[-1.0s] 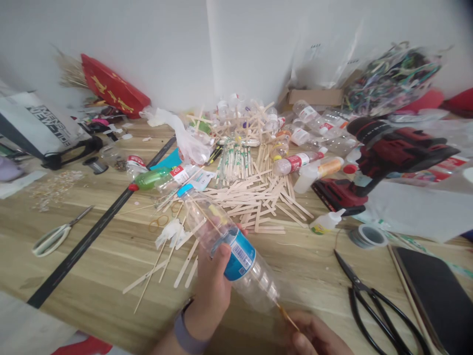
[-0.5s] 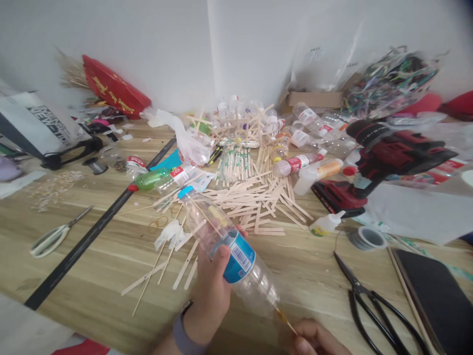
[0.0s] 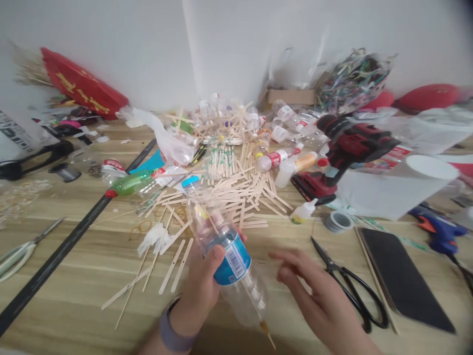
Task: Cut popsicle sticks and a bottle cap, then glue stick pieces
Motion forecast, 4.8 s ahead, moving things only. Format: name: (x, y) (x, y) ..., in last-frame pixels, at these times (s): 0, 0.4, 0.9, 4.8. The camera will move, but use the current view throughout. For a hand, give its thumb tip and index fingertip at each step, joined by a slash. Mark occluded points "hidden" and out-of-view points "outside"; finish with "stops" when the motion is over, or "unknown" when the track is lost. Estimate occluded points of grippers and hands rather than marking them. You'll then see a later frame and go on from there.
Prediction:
clear plastic bottle toy with blue label and skewer axle: (225, 254) (230, 259) (234, 263) (225, 257)
left hand: (220, 245)/(227, 226) (220, 239)/(235, 231) (219, 232)/(235, 232) (212, 249)/(223, 227)
right hand: (279, 270)/(266, 257) (248, 251)/(249, 267) (274, 193)/(265, 202) unknown

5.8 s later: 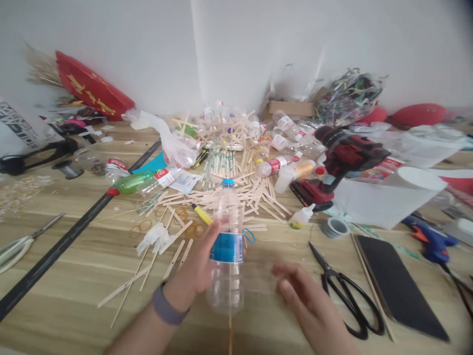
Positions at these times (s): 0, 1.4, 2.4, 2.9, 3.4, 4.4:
clear plastic bottle toy with blue label and skewer axle: (227, 247) (192, 260) (221, 278) (200, 269) (202, 264) (197, 265)
blue plastic pull ring on a string: (249, 237) (388, 302) (265, 275) (331, 290) (345, 298) (336, 280)
left hand: (222, 241)/(221, 224) (200, 238)/(207, 237) (228, 257)/(239, 249) (204, 248)/(217, 240) (206, 241)/(217, 232) (204, 247)/(213, 231)
right hand: (278, 270)/(270, 262) (384, 288)/(392, 315) (269, 266)/(271, 280) (338, 284)/(340, 302) (355, 291)/(356, 311) (323, 273)/(326, 242)

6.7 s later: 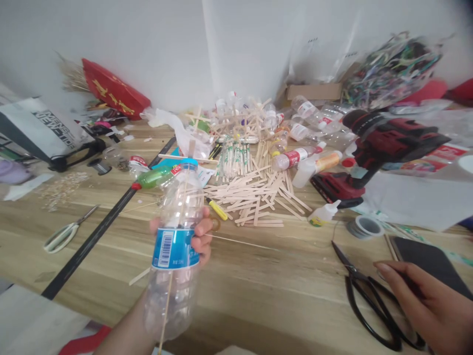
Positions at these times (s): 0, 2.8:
clear plastic bottle toy with blue label and skewer axle: (176, 248) (233, 245)
left hand: (159, 218)/(199, 209) (220, 231)/(237, 221)
right hand: (373, 267)/(376, 270) (294, 286)/(284, 277)

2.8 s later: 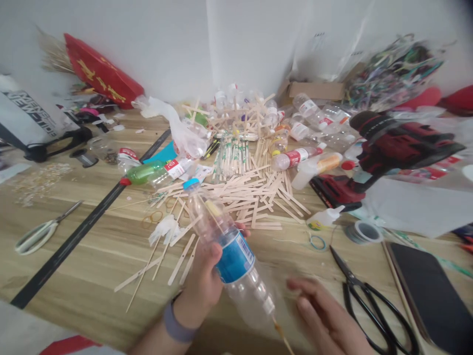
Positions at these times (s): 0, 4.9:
blue plastic pull ring on a string: (317, 243) (240, 218)
left hand: (217, 240)/(237, 227) (203, 230)/(222, 223)

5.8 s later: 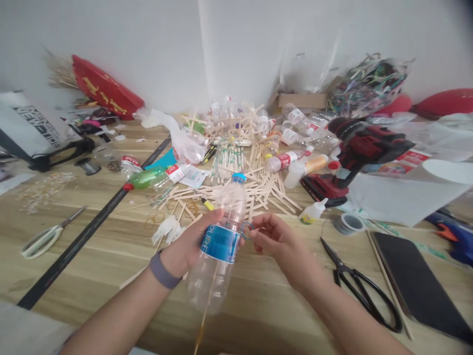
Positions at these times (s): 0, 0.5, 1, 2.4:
clear plastic bottle toy with blue label and skewer axle: (217, 248) (202, 266) (207, 276) (203, 270)
blue plastic pull ring on a string: (247, 231) (292, 267) (306, 312) (308, 304)
right hand: (245, 228)/(251, 229) (302, 260)/(290, 276) (305, 316)/(314, 352) (307, 310)/(310, 344)

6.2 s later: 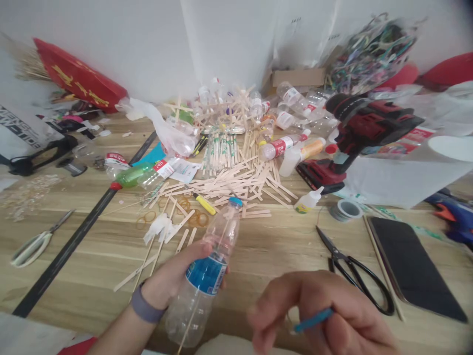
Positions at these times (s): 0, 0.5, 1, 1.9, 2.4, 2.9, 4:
clear plastic bottle toy with blue label and skewer axle: (206, 271) (182, 255) (183, 256) (205, 261) (188, 254) (186, 252) (208, 262)
blue plastic pull ring on a string: (313, 320) (350, 283) (370, 262) (271, 247) (349, 244) hidden (274, 245)
left hand: (212, 246)/(228, 246) (183, 228)/(205, 231) (181, 227)/(207, 229) (207, 233)/(225, 236) (189, 227)/(208, 231) (186, 224)/(208, 229) (209, 232)/(227, 239)

